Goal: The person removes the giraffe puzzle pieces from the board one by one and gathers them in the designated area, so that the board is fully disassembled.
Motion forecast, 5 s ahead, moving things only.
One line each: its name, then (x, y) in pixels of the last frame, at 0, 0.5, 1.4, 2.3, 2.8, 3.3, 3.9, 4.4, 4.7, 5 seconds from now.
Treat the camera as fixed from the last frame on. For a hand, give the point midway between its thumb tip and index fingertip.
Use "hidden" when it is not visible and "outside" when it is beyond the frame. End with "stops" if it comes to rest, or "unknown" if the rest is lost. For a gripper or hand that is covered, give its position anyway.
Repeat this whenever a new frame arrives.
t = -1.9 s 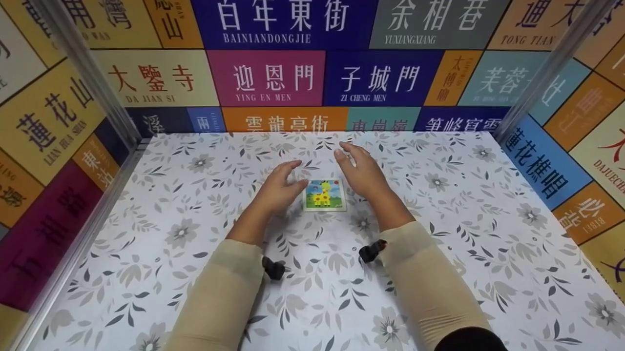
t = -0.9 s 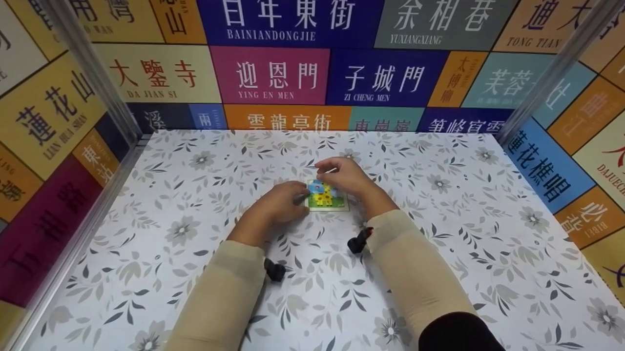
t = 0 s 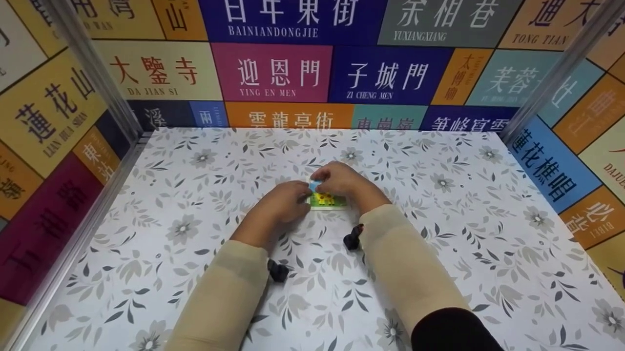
light blue sky corner puzzle piece: (314, 185) (315, 184) (330, 174) (360, 179) stops
right hand: (321, 180) (321, 181) (340, 161) (371, 166) (373, 167) (371, 165) (341, 164) (328, 171) (327, 180) (328, 184)

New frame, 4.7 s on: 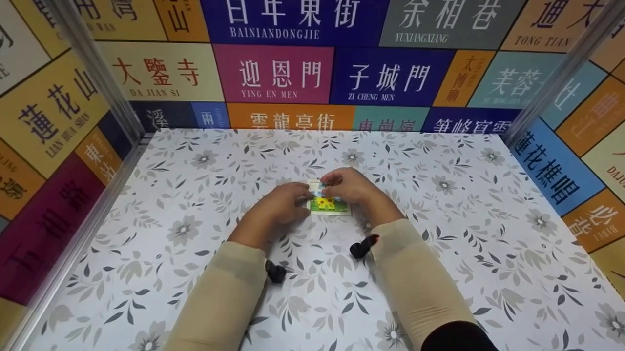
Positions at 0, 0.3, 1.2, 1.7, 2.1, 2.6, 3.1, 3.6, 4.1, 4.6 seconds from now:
giraffe head puzzle piece: (325, 188) (325, 189) (326, 186) (327, 185) (342, 176) (373, 176) (378, 182) (377, 183) (377, 183) hidden
right hand: (328, 182) (328, 186) (331, 182) (336, 177) (352, 165) (383, 165) (389, 171) (388, 172) (389, 171) (362, 167)

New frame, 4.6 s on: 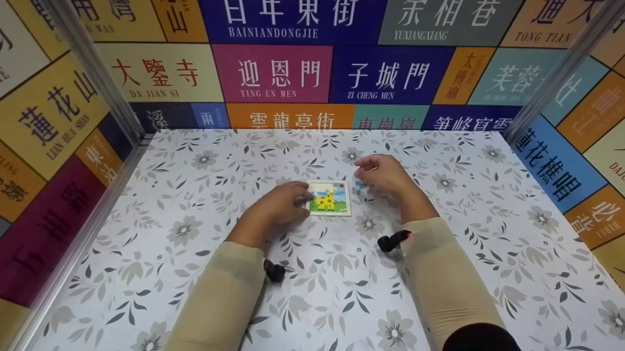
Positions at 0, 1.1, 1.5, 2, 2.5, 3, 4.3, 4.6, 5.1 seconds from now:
blue corner puzzle piece with red sun: (340, 187) (339, 188) (338, 190) (339, 188) (339, 185) (350, 177) (393, 184) stops
right hand: (362, 165) (341, 187) (341, 190) (341, 186) (344, 175) (358, 164) (402, 170) stops

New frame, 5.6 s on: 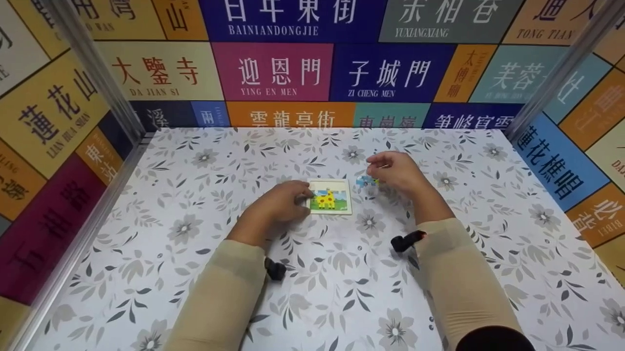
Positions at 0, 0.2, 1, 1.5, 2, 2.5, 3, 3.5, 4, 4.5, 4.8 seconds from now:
blue and green edge puzzle piece: (318, 195) (318, 195) (318, 195) (316, 195) (316, 195) (317, 194) (317, 193) (326, 182) (351, 178) (364, 190) (363, 192)
right hand: (373, 162) (358, 163) (324, 177) (323, 190) (323, 191) (324, 190) (325, 185) (335, 170) (362, 164) (373, 176) (373, 179)

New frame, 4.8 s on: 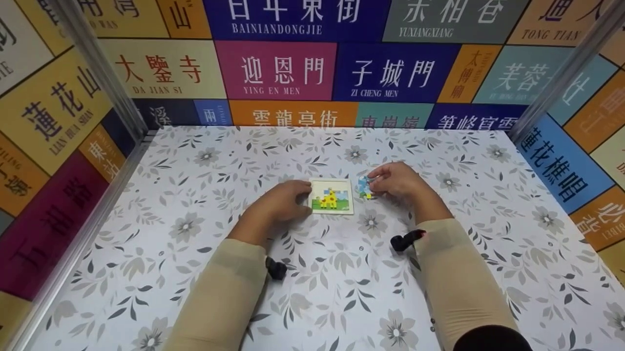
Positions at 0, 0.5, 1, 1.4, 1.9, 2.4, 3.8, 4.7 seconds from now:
yellow giraffe body puzzle piece: (330, 195) (330, 195) (330, 195) (330, 195) (330, 195) (330, 195) (332, 190) (378, 189)
right hand: (375, 179) (374, 176) (351, 176) (336, 175) (335, 188) (335, 191) (339, 184) (385, 182)

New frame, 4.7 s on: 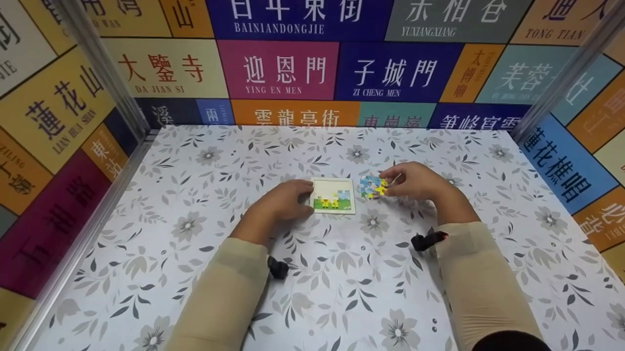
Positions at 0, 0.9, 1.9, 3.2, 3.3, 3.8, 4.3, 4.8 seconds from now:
pale blue and green edge puzzle piece: (345, 194) (345, 194) (345, 194) (344, 194) (344, 194) (343, 193) (346, 189) (372, 180)
right hand: (387, 182) (390, 188) (369, 181) (349, 192) (349, 192) (348, 193) (351, 184) (377, 176)

